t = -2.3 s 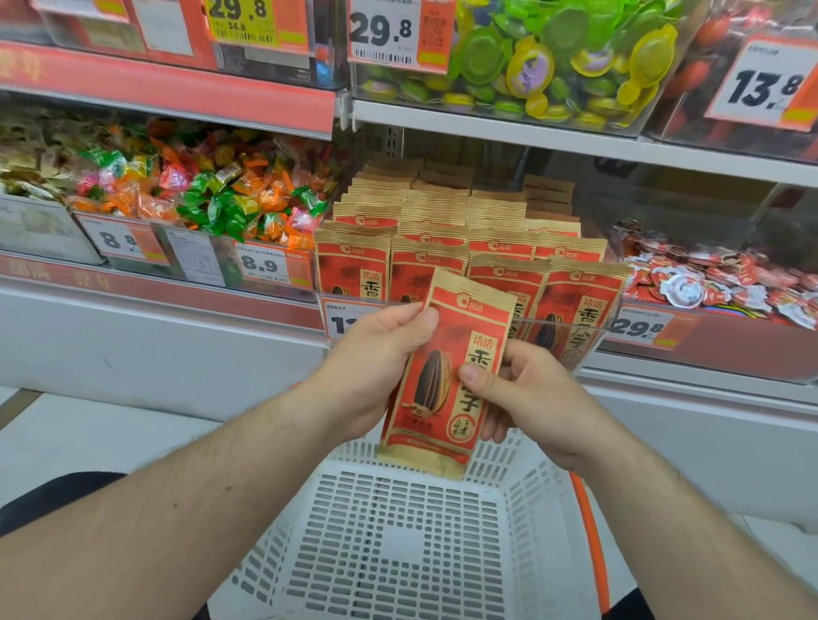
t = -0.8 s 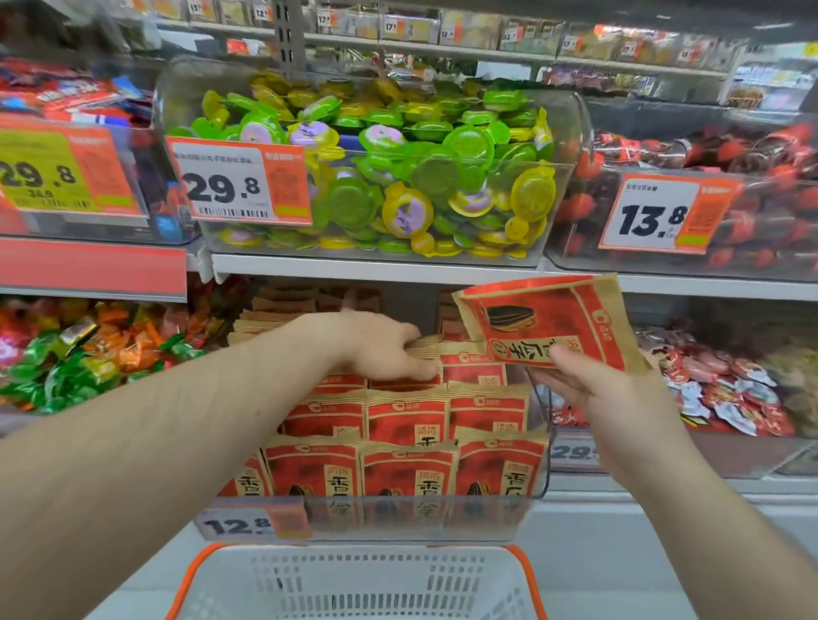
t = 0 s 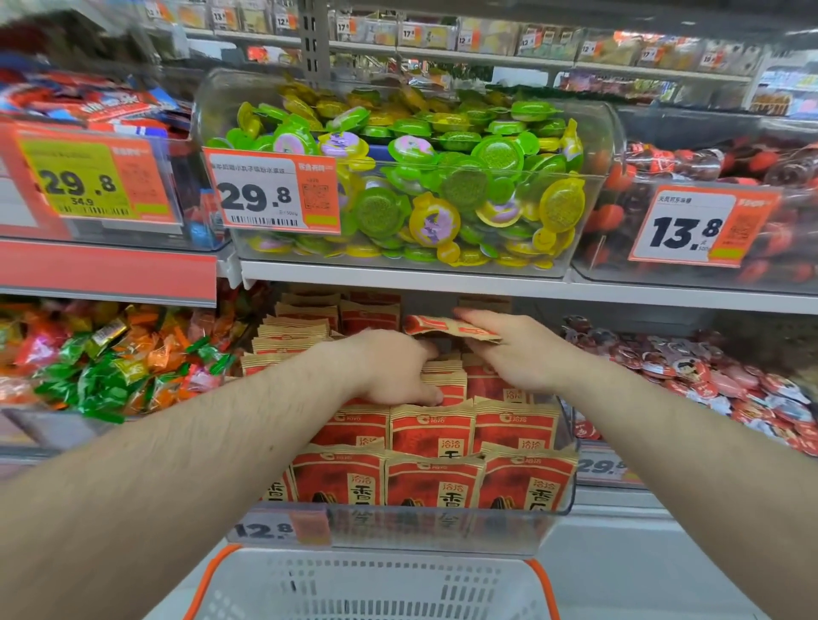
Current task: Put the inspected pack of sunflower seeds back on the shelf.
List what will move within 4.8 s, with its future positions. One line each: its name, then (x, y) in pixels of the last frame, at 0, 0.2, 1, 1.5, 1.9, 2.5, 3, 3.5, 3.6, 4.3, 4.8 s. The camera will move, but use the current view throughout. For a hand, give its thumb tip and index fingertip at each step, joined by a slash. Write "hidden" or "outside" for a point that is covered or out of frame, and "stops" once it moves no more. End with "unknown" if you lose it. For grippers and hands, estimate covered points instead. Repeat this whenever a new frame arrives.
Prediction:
red and tan sunflower seed pack: (452, 329) (430, 328) (422, 316) hidden hidden hidden hidden hidden hidden hidden hidden
red and tan sunflower seed pack: hidden hidden hidden hidden hidden (440, 294) (450, 425) (319, 435) (318, 421) (312, 421) (310, 427)
left hand: (447, 395)/(433, 358) (446, 396)/(433, 361) (449, 395)/(435, 363) (458, 383)/(428, 366) (448, 375)/(429, 350) (327, 308)/(358, 271) (373, 366)/(367, 342) (335, 325)/(342, 341) (342, 318)/(340, 330) (331, 326)/(335, 344) (334, 330)/(337, 350)
right hand: (463, 336)/(450, 310) (439, 323)/(447, 315) (413, 325)/(417, 354) (430, 326)/(452, 346) (476, 357)/(477, 352) (465, 307)/(457, 308) (482, 411)/(459, 428) (489, 335)/(475, 325) (476, 331)/(467, 314) (458, 309)/(456, 318) (450, 335)/(449, 350)

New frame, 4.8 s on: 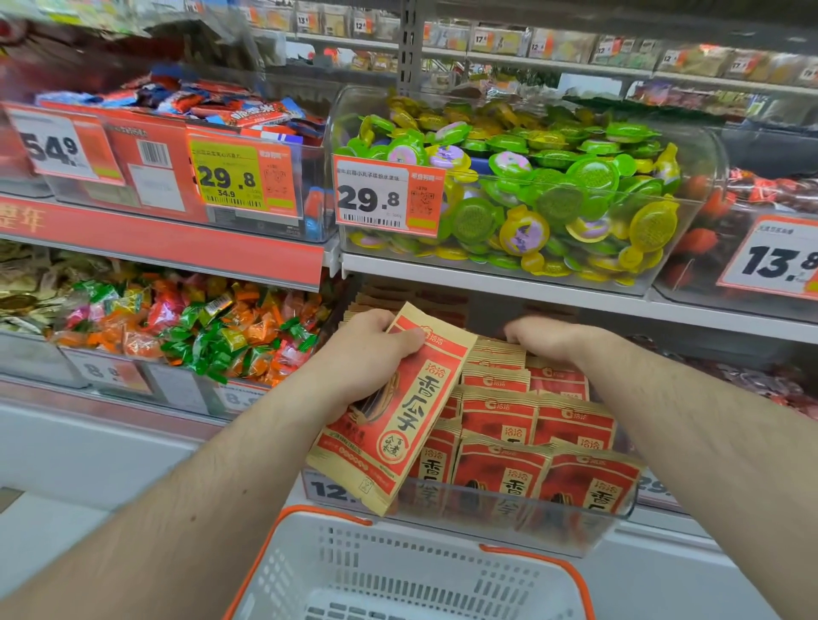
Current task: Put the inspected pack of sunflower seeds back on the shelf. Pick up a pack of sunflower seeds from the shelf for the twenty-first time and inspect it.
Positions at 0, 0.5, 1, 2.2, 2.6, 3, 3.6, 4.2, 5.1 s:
red and tan sunflower seed pack: (394, 407) (393, 409) (393, 409) (396, 413) (394, 412) (390, 407) (426, 485) (416, 551) (422, 533)
left hand: (422, 323)/(422, 341) (421, 326)/(420, 344) (423, 327)/(421, 343) (425, 331)/(425, 343) (421, 328)/(417, 342) (412, 316)/(410, 332) (434, 384)/(439, 396) (390, 450)/(420, 447) (397, 474)/(421, 464)
right hand: (516, 340)/(516, 353) (501, 330)/(508, 350) (493, 305)/(495, 311) (495, 363)/(497, 387) (490, 321)/(491, 339) (484, 322)/(493, 326) (474, 401)/(480, 442) (469, 455)/(454, 497) (446, 512)/(448, 553)

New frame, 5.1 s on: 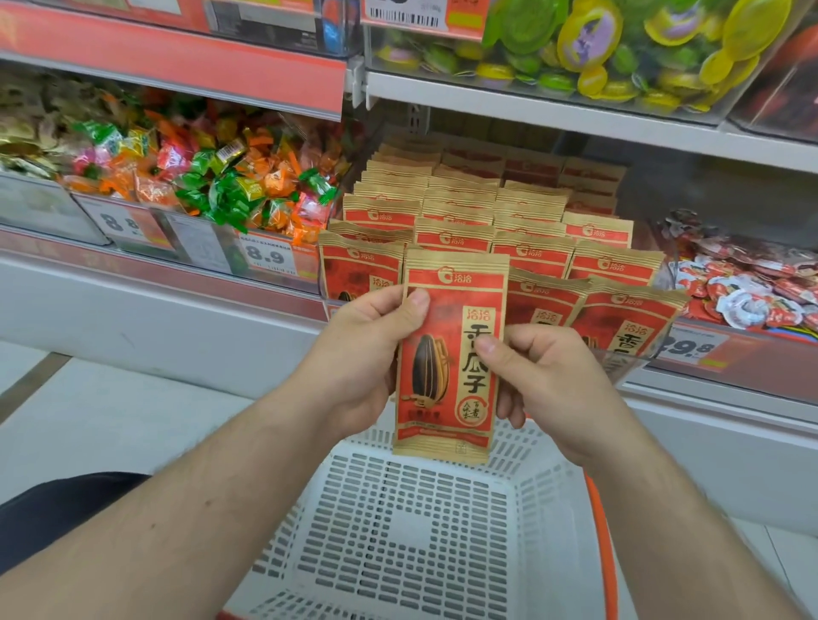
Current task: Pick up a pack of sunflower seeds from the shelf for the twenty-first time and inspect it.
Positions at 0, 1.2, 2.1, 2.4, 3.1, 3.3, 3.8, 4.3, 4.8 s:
red and tan sunflower seed pack: (450, 355) (447, 371) (468, 400) (455, 376) (460, 388) (458, 388) (465, 366) (474, 361) (466, 354)
left hand: (429, 296)/(450, 298) (487, 362)/(458, 324) (462, 383)/(485, 380) (441, 352)/(459, 344) (454, 376)/(479, 348) (458, 374)/(490, 338) (445, 315)/(484, 312) (441, 346)/(470, 339) (433, 320)/(463, 309)
right hand: (475, 339)/(474, 375) (460, 379)/(462, 399) (477, 346)/(479, 374) (462, 447)/(477, 453) (468, 436)/(466, 436) (476, 415)/(484, 388) (473, 341)/(493, 329) (486, 374)/(496, 354) (481, 365)/(484, 342)

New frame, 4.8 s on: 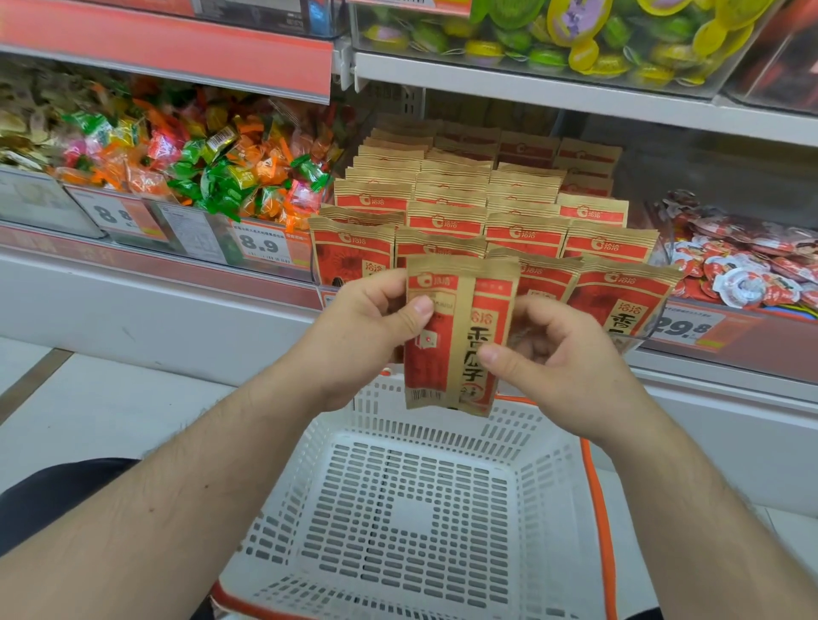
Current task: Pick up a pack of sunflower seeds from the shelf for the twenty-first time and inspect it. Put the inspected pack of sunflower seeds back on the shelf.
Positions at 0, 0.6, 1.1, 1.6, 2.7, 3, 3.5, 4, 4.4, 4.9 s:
red and tan sunflower seed pack: (458, 335) (463, 312) (462, 314) (449, 338) (446, 337) (444, 340) (469, 342) (561, 255) (664, 182) (720, 148)
left hand: (425, 302)/(454, 290) (457, 328)/(452, 300) (457, 323)/(453, 304) (463, 382)/(458, 316) (457, 336)/(467, 322) (456, 340)/(474, 319) (454, 304)/(481, 317) (500, 227)/(510, 225) (548, 153)/(558, 161) (553, 188)/(542, 162)
right hand: (473, 346)/(476, 323) (482, 370)/(474, 316) (473, 363)/(477, 317) (480, 329)/(461, 340) (454, 412)/(469, 426) (447, 418)/(467, 419) (473, 346)/(474, 314) (586, 246)/(575, 255) (666, 195)/(652, 191) (726, 178)/(722, 160)

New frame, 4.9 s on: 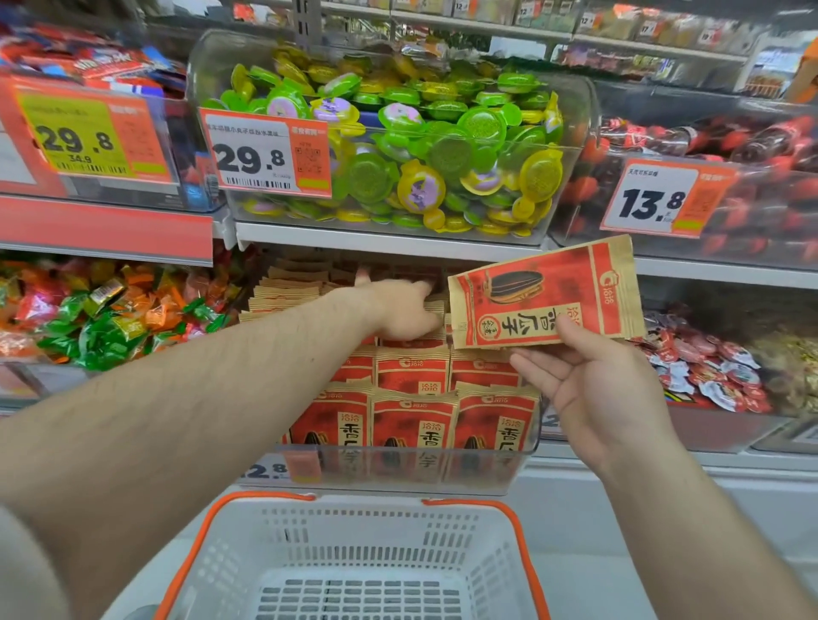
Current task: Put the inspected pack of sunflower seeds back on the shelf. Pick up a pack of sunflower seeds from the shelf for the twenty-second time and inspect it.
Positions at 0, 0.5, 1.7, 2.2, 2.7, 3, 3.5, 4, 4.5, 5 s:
red and tan sunflower seed pack: (544, 297) (469, 277) (417, 286) (408, 290) (414, 293) (407, 290) (415, 290) stops
red and tan sunflower seed pack: hidden hidden hidden hidden hidden hidden hidden (420, 325) (381, 322) (302, 288)
left hand: (438, 312)/(429, 284) (462, 344)/(429, 301) (439, 397)/(436, 315) (441, 395)/(438, 315) (444, 392)/(436, 316) (443, 391)/(435, 316) (468, 340)/(413, 338) (411, 332)/(411, 330) (291, 322)/(318, 329) (240, 217)/(242, 209)
right hand: (556, 317)/(551, 302) (487, 296)/(470, 272) (442, 274)/(448, 281) (413, 283)/(444, 287) (432, 279)/(439, 291) (424, 278)/(413, 293) (438, 307)/(442, 321) (428, 316)/(437, 333) (424, 320)/(428, 314) (418, 263)/(402, 281)

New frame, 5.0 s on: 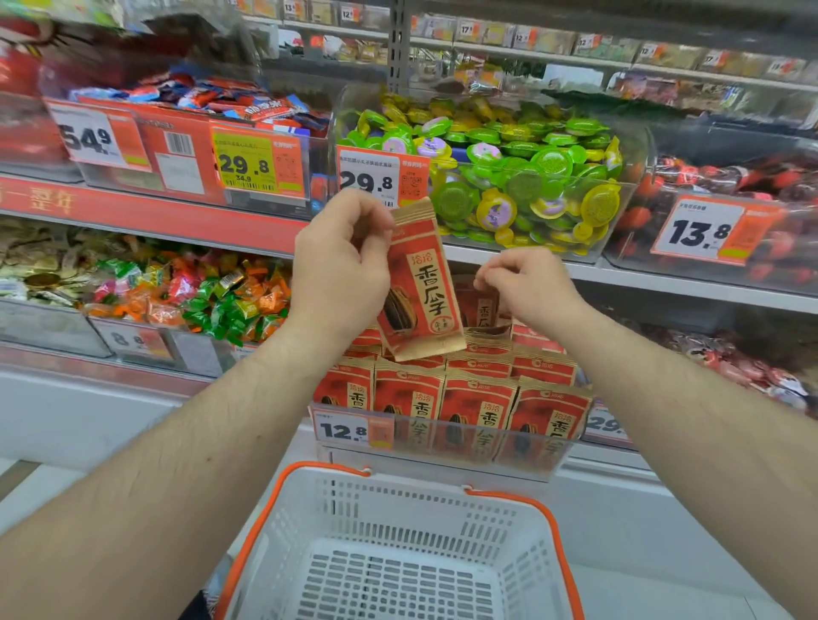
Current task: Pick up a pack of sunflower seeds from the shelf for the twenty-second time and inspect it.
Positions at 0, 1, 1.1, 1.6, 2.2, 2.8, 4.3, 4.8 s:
red and tan sunflower seed pack: (415, 281) (412, 500) (415, 496) (412, 494) (420, 483) (415, 472) (401, 509) (413, 536)
left hand: (375, 228)/(385, 223) (397, 454)/(391, 454) (398, 467)/(395, 464) (407, 481)/(405, 465) (398, 452)/(400, 453) (393, 461)/(402, 455) (432, 520)/(415, 469) (415, 546)/(439, 522)
right hand: (489, 271)/(475, 285) (442, 442)/(431, 453) (444, 448)/(432, 459) (440, 453)/(434, 459) (437, 465)/(429, 470) (438, 510)/(428, 496) (402, 517)/(409, 515) (422, 484)/(424, 508)

